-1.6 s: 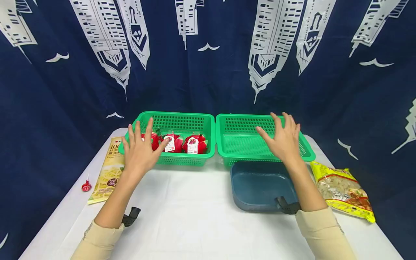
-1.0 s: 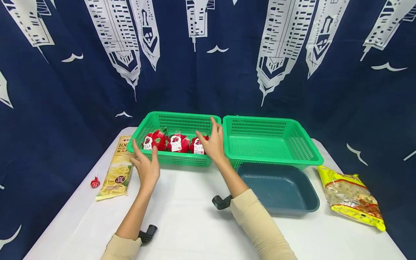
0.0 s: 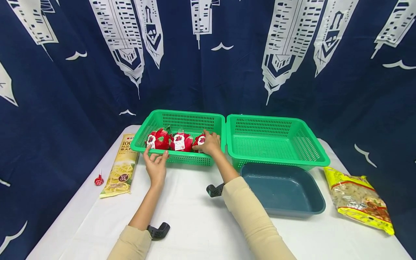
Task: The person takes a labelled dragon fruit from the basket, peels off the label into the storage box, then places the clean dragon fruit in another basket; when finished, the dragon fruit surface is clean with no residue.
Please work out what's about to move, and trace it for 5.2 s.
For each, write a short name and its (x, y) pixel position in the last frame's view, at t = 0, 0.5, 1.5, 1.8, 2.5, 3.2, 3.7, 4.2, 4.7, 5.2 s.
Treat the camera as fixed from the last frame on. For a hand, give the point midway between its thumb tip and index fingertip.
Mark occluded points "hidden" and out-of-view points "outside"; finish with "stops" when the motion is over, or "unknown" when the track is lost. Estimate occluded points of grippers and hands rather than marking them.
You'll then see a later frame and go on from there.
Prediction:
red dragon fruit: (203, 142) (203, 142) (212, 178) (202, 192) (200, 191) (203, 188) (202, 188) (200, 187) (196, 184) (196, 183)
white fruit label sticker: (202, 142) (202, 142) (221, 185) (209, 197) (208, 195) (214, 189) (212, 188) (209, 187) (204, 183) (203, 184)
left hand: (163, 148) (163, 148) (165, 148) (164, 148) (164, 148) (165, 148) (170, 148) (209, 187) (205, 185) (205, 184)
right hand: (203, 138) (203, 137) (212, 178) (202, 193) (208, 188) (217, 189) (215, 188) (212, 187) (218, 177) (215, 179)

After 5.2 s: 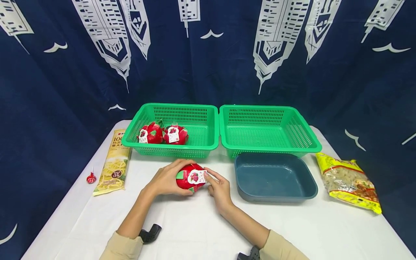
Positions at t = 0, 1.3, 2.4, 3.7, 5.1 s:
white fruit label sticker: (197, 177) (197, 177) (256, 167) (252, 178) (252, 179)
right hand: (210, 171) (211, 175) (267, 158) (256, 177) (255, 179)

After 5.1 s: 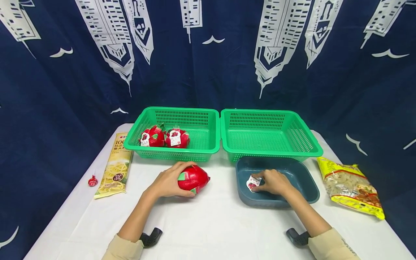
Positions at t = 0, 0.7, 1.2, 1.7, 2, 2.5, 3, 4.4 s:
red dragon fruit: (192, 179) (185, 187) (194, 189) (253, 112) (271, 97) (274, 126) (270, 135) (266, 136)
left hand: (200, 179) (186, 183) (198, 183) (256, 110) (276, 96) (281, 122) (277, 132) (148, 139)
right hand: (256, 183) (298, 134) (321, 139) (317, 145) (317, 145) (317, 145) (317, 146) (265, 116)

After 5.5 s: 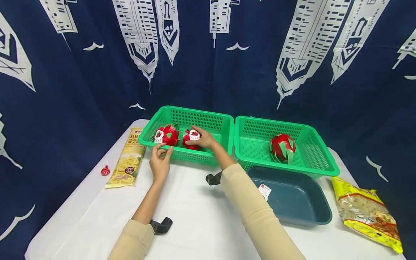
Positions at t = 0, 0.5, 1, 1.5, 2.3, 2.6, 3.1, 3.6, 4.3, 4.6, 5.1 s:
red dragon fruit: (192, 139) (195, 132) (210, 143) (214, 198) (208, 190) (207, 190) (209, 189) (205, 186) stops
white fruit label sticker: (194, 135) (197, 129) (216, 149) (219, 199) (218, 188) (217, 191) (217, 190) (213, 187) (212, 189) (243, 182) (283, 200)
left hand: (173, 145) (173, 145) (174, 145) (174, 146) (174, 144) (207, 168) (216, 189) (213, 186) stops
right hand: (193, 134) (196, 127) (211, 144) (213, 198) (224, 191) (223, 193) (227, 185) (226, 183) (224, 187) (257, 175) (287, 189)

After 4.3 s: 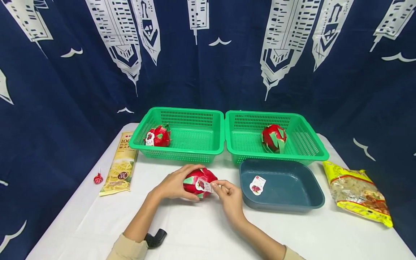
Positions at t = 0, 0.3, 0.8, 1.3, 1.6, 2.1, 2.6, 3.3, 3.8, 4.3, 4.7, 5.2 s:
red dragon fruit: (198, 183) (199, 183) (200, 183) (200, 182) (200, 182) (200, 182) (199, 181) (205, 175) (248, 105) (252, 129) (252, 134) (250, 136)
white fruit label sticker: (204, 186) (233, 176) (276, 190) (271, 188) stops
left hand: (206, 183) (207, 183) (207, 182) (207, 182) (207, 182) (207, 182) (205, 181) (203, 168) (249, 106) (258, 125) (255, 132) (245, 128)
right hand: (217, 183) (247, 168) (279, 179) (275, 183) (275, 183) (275, 188) (279, 171) (326, 143) (322, 149) stops

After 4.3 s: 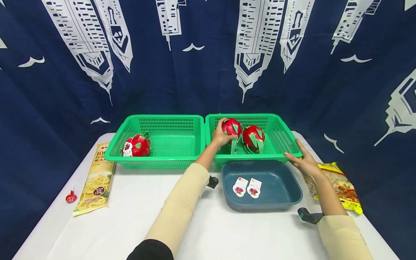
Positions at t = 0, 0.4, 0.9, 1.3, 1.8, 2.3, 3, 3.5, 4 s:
red dragon fruit: (138, 146) (138, 146) (138, 146) (138, 146) (138, 146) (138, 146) (132, 144) (136, 144) (164, 129)
white fruit label sticker: (127, 149) (127, 149) (127, 149) (127, 149) (127, 149) (127, 149) (124, 148) (127, 147) (162, 133)
left hand: (236, 127) (234, 133) (224, 131) (154, 128) (117, 156) (130, 152) stops
right hand: (296, 146) (296, 146) (296, 146) (295, 146) (261, 137) (154, 130) (134, 139) (137, 139) (170, 124)

